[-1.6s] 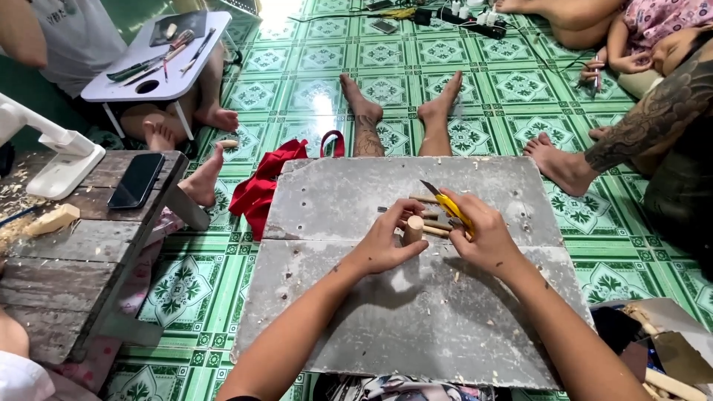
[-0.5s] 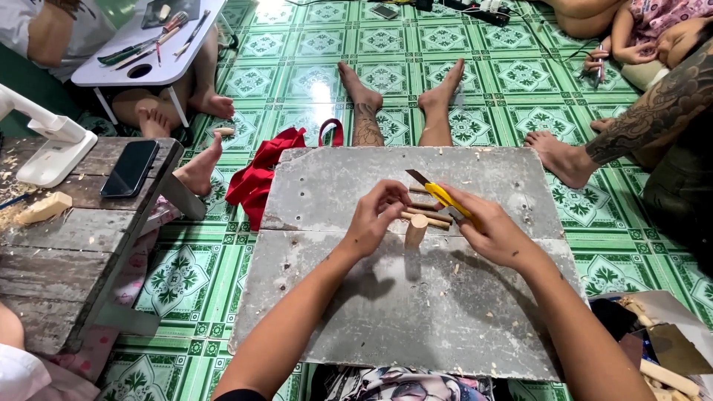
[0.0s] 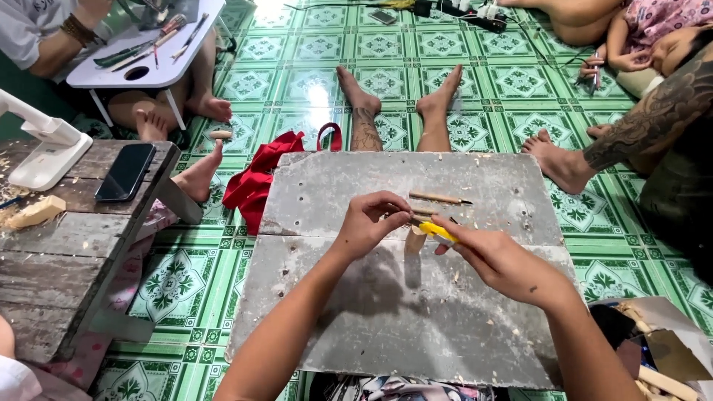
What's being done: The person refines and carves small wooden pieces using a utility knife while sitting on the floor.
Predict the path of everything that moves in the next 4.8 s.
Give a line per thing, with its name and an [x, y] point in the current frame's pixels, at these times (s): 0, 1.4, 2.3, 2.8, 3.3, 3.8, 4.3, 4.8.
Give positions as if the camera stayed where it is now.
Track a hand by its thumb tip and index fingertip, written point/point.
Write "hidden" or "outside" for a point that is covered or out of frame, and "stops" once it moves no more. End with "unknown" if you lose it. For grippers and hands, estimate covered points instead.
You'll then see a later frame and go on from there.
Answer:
yellow utility knife: [436, 231] [437, 246] [436, 244] [433, 242] [433, 242] [441, 249] [445, 218] [430, 218]
short thick wooden dowel: [414, 239] [412, 241] [413, 239] [411, 239] [412, 239] [414, 246] [407, 234] [410, 218]
left hand: [410, 218]/[409, 210] [410, 223]/[409, 218] [410, 223]/[408, 219] [409, 221]/[408, 219] [411, 222]/[409, 218] [414, 237]/[422, 205] [418, 226]/[422, 220] [425, 232]/[420, 205]
right hand: [463, 247]/[430, 214] [463, 268]/[434, 233] [464, 272]/[436, 233] [462, 273]/[436, 236] [461, 274]/[436, 234] [464, 283]/[438, 238] [465, 243]/[441, 208] [442, 230]/[433, 205]

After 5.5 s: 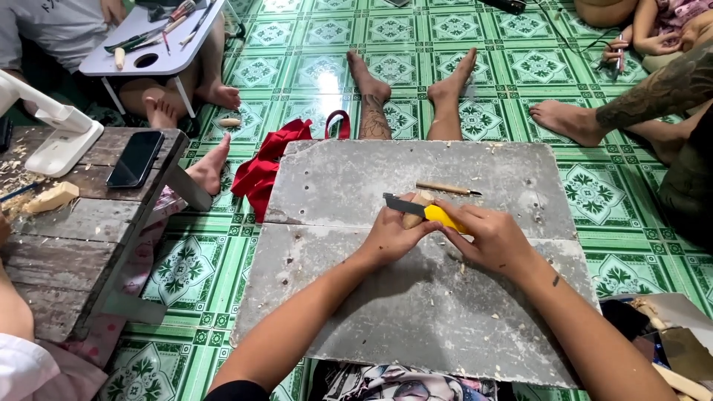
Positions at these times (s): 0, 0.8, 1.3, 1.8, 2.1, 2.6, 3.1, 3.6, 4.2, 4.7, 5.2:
yellow utility knife: [435, 214] [437, 207] [434, 209] [440, 220] [439, 215] [437, 209] [447, 211] [446, 210] [446, 212] [446, 211] [561, 212]
short thick wooden dowel: [416, 212] [412, 208] [407, 199] [418, 210] [417, 207] [413, 202] [414, 206] [412, 206] [412, 208] [416, 207] [502, 213]
left hand: [440, 222]/[429, 208] [439, 212]/[418, 211] [432, 223]/[421, 198] [438, 232]/[432, 214] [437, 229]/[429, 210] [430, 223]/[428, 198] [435, 227]/[422, 205] [430, 231]/[419, 213] [431, 228]/[419, 210] [433, 227]/[420, 210] [515, 236]/[521, 211]
right hand: [446, 228]/[436, 203] [446, 224]/[440, 197] [445, 229]/[440, 204] [450, 237]/[438, 208] [452, 232]/[439, 204] [443, 225]/[434, 198] [454, 227]/[443, 197] [451, 226]/[441, 196] [452, 228]/[442, 199] [454, 227]/[443, 199] [579, 233]/[556, 200]

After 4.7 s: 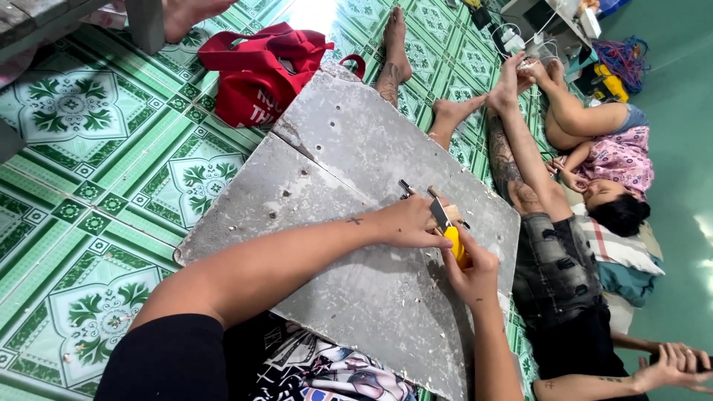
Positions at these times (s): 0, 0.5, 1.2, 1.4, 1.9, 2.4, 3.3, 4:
yellow utility knife: [450, 234] [520, 286] [438, 258] [424, 257] [429, 253] [436, 250] [440, 251] [442, 249]
short thick wooden dowel: [444, 217] [501, 265] [423, 241] [412, 240] [421, 235] [418, 231] [421, 234] [431, 229]
left hand: [453, 244]/[442, 221] [510, 292]/[510, 272] [441, 267]/[430, 242] [427, 266]/[416, 242] [430, 262]/[419, 240] [434, 259]/[417, 233] [438, 260]/[423, 236] [447, 257]/[435, 231]
right hand: [446, 250]/[456, 223] [523, 308]/[524, 276] [439, 275]/[439, 246] [421, 272]/[426, 245] [426, 267]/[434, 242] [429, 259]/[439, 236] [433, 260]/[446, 235] [435, 261]/[448, 232]

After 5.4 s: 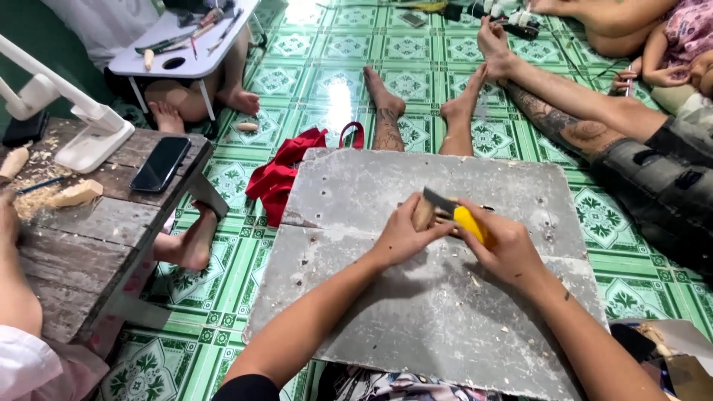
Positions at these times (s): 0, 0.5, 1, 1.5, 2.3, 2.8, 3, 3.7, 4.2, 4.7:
yellow utility knife: [463, 217] [452, 225] [458, 222] [453, 227] [457, 228] [453, 233] [453, 234] [455, 234] [463, 221] [453, 228]
short thick wooden dowel: [423, 213] [429, 218] [423, 216] [430, 219] [428, 221] [431, 224] [431, 225] [435, 224] [425, 214] [429, 220]
left hand: [458, 228]/[437, 213] [454, 234]/[441, 224] [445, 230]/[433, 210] [450, 239]/[448, 210] [457, 240]/[444, 222] [454, 243]/[448, 221] [454, 244]/[448, 224] [458, 243]/[453, 211] [443, 221]/[439, 197] [443, 233]/[447, 217]
right hand: [462, 234]/[462, 201] [458, 243]/[450, 213] [459, 241]/[456, 208] [458, 244]/[451, 218] [461, 244]/[452, 221] [460, 248]/[450, 224] [460, 251]/[450, 228] [460, 249]/[447, 221] [468, 237]/[459, 213] [459, 242]/[450, 214]

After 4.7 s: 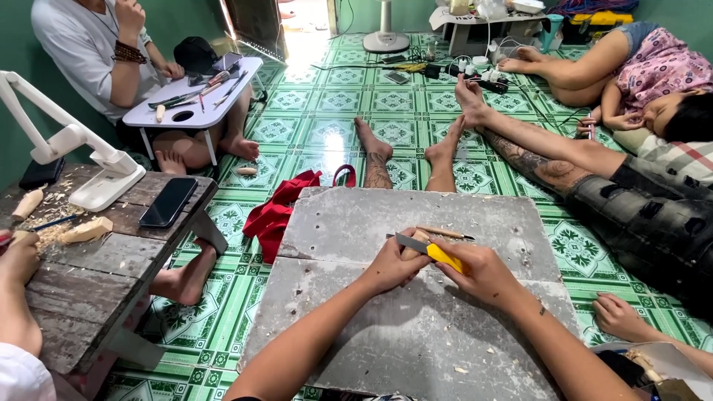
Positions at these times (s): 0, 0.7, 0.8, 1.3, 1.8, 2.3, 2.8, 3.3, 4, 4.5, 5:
left hand: [426, 258]/[430, 243] [441, 262]/[426, 251] [442, 262]/[424, 254] [443, 260]/[424, 252] [443, 259]/[424, 253] [437, 251]/[413, 244] [443, 260]/[426, 250] [439, 258]/[417, 259] [447, 265]/[424, 255] [442, 264]/[428, 249] [444, 266]/[428, 250]

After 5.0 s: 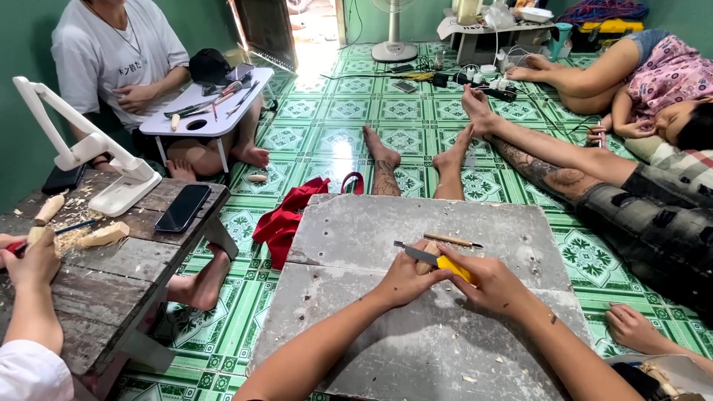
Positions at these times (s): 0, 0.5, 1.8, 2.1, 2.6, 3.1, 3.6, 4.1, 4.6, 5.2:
left hand: [456, 274]/[439, 259] [455, 272]/[441, 258] [457, 269]/[436, 260] [452, 270]/[433, 262] [449, 267]/[431, 254] [449, 269]/[436, 259] [451, 264]/[430, 255] [443, 267]/[434, 247] [444, 262]/[427, 255] [443, 260]/[422, 261]
right hand: [452, 279]/[439, 247] [451, 277]/[437, 247] [453, 273]/[438, 244] [453, 271]/[440, 243] [450, 272]/[441, 240] [449, 274]/[439, 238] [451, 268]/[443, 229] stops

